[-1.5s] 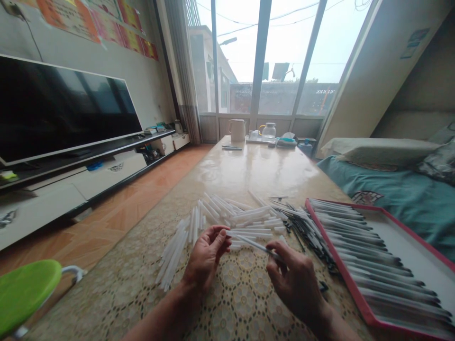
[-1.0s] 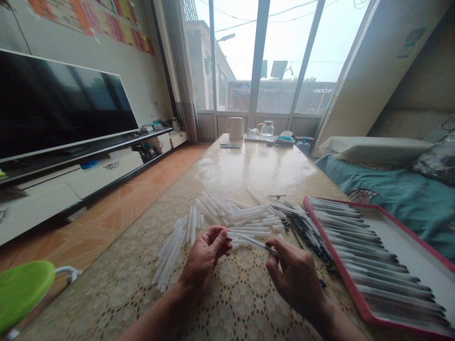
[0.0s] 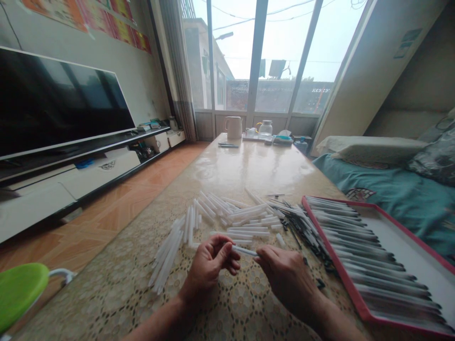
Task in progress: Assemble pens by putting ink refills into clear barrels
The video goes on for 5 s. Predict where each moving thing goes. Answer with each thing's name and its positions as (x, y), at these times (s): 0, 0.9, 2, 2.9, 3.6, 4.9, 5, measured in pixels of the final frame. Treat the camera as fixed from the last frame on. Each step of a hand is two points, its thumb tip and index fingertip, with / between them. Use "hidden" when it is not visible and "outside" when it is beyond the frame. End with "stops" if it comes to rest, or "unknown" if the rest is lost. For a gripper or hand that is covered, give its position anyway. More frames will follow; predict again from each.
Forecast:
clear pen barrel: (246, 252) (325, 213) hidden hidden hidden hidden hidden
clear pen barrel: hidden (248, 229) (248, 229) (233, 240) (216, 231) (225, 237) (225, 237)
black ink refill: hidden hidden hidden (296, 225) (263, 240) hidden hidden
left hand: (235, 243)/(233, 245) (236, 240)/(234, 234) (242, 249)/(244, 252) (232, 236)/(237, 238) (216, 231)/(217, 230) (228, 236)/(231, 234) (229, 236)/(232, 235)
right hand: (259, 258)/(262, 267) (333, 219)/(328, 217) (268, 235)/(264, 234) (300, 237)/(302, 241) (275, 248)/(275, 252) (286, 228)/(286, 230) (281, 229)/(282, 231)

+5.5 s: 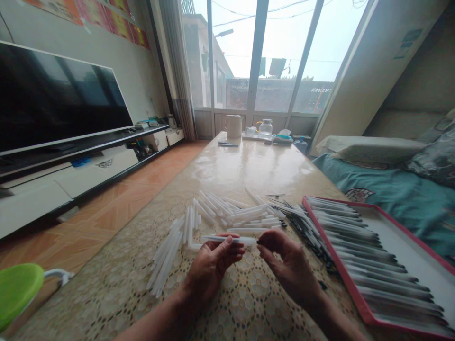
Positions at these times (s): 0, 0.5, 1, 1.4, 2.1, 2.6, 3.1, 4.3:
clear pen barrel: (229, 240) (230, 240) (232, 241) (232, 242) (233, 244) (235, 247) (239, 249) (265, 225)
black pen tip: (258, 242) (257, 244) (260, 245) (259, 247) (260, 250) (262, 254) (259, 258) hidden
left hand: (234, 239)/(237, 238) (237, 240)/(240, 239) (238, 242)/(241, 241) (239, 244)/(242, 243) (238, 246)/(243, 244) (242, 249)/(245, 247) (248, 251)/(246, 248) (234, 227)/(233, 228)
right hand: (259, 247)/(259, 245) (258, 246)/(259, 247) (260, 247)/(260, 254) (260, 249)/(261, 260) (261, 248)/(263, 264) (261, 245)/(267, 272) (256, 257)/(251, 259) (280, 240)/(275, 236)

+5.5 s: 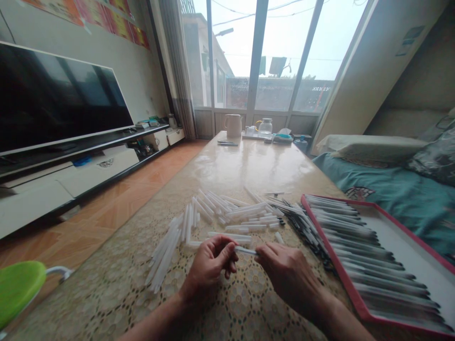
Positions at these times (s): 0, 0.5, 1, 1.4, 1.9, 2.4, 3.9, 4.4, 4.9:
clear pen barrel: (246, 251) (250, 252) (343, 217) hidden hidden hidden hidden hidden hidden
clear pen barrel: (230, 236) (230, 236) (230, 236) (230, 236) (230, 236) (229, 238) (215, 232) (227, 236) (224, 235)
black ink refill: hidden hidden hidden hidden hidden hidden (251, 241) (235, 237) hidden
left hand: (239, 244)/(238, 248) (243, 248)/(242, 242) (240, 242)/(240, 237) (242, 241)/(241, 239) (237, 260)/(244, 261) (240, 243)/(239, 238) (219, 231)/(218, 232) (230, 237)/(231, 238) (228, 235)/(228, 236)
right hand: (259, 258)/(260, 265) (258, 258)/(261, 271) (355, 223)/(349, 223) (349, 227)/(346, 221) (255, 247)/(250, 244) (257, 243)/(256, 247) (264, 247)/(266, 251) (283, 222)/(275, 234) (287, 226)/(281, 227)

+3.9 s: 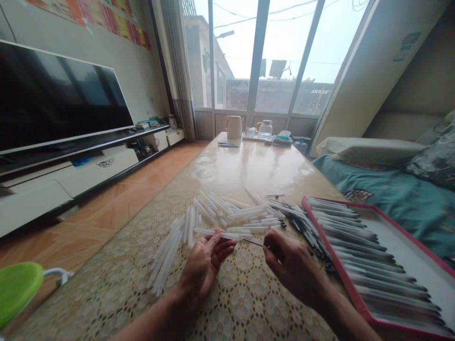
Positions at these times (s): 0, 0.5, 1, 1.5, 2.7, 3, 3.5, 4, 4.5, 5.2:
clear pen barrel: (218, 234) (229, 238) (226, 237) (227, 238) (229, 239) (230, 240) (229, 239) (230, 241) (231, 240) (253, 225)
black ink refill: (254, 242) (237, 239) hidden hidden hidden hidden hidden hidden hidden hidden
black pen tip: hidden hidden (283, 222) (260, 240) (257, 244) (258, 246) (257, 244) (256, 247) (256, 245) hidden
left hand: (221, 232)/(221, 234) (232, 239)/(234, 239) (231, 237)/(231, 238) (232, 238)/(232, 236) (237, 240)/(237, 239) (238, 242)/(240, 240) (237, 240)/(239, 239) (237, 241)/(239, 239) (237, 242)/(239, 240) (240, 260)/(242, 251)
right hand: (267, 249)/(269, 253) (285, 225)/(277, 236) (289, 228)/(282, 229) (262, 239)/(262, 242) (259, 242)/(258, 255) (259, 243)/(261, 263) (256, 246)/(256, 251) (258, 244)/(261, 262) (257, 244)/(257, 256) (264, 239)/(262, 245)

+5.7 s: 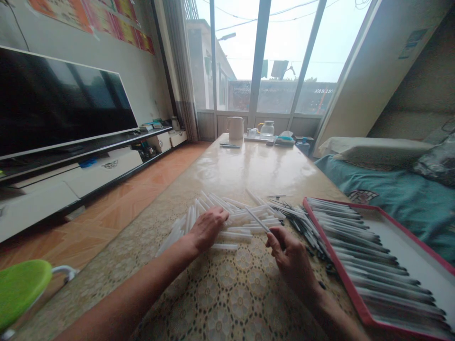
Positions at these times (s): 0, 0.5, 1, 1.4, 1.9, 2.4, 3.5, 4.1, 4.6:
clear pen barrel: (260, 223) (260, 222) (257, 224) (268, 222) (263, 228) (280, 221) (247, 244) (251, 250) (321, 214)
small clear pen cap: hidden hidden (221, 215) (232, 222) (253, 243) hidden hidden hidden hidden
left hand: (223, 222)/(228, 228) (223, 225)/(228, 229) (224, 215)/(227, 212) (235, 221)/(236, 221) (256, 245)/(259, 243) (246, 232)/(246, 227) (238, 239)/(236, 239) (244, 247)/(244, 247) (245, 241)/(242, 234)
right hand: (268, 234)/(266, 238) (269, 235)/(265, 234) (267, 238)/(265, 237) (268, 238)/(267, 239) (257, 241)/(259, 250) (278, 226)/(274, 224) (257, 251)/(259, 254) (259, 253)/(263, 268) (307, 223)/(300, 221)

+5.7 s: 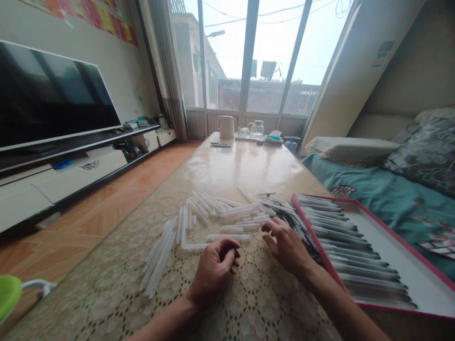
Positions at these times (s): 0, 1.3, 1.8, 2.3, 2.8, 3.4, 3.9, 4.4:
clear pen barrel: (229, 237) (224, 238) (225, 238) (220, 236) (208, 231) (225, 237) (219, 232) (221, 235)
bunch of black ink refills: (282, 210) (273, 208) (267, 217) stops
left hand: (238, 250)/(241, 249) (229, 234)/(233, 238) (229, 234)/(234, 238) (224, 231)/(228, 238) (207, 226)/(213, 231) (228, 234)/(233, 238) (216, 231)/(223, 230) (221, 234)/(227, 234)
right hand: (266, 235)/(262, 233) (281, 216)/(278, 214) (273, 229)/(272, 219) (278, 227)/(279, 232) (257, 240)/(257, 245) (251, 240)/(253, 239) (279, 234)/(279, 237) (280, 226)/(274, 225)

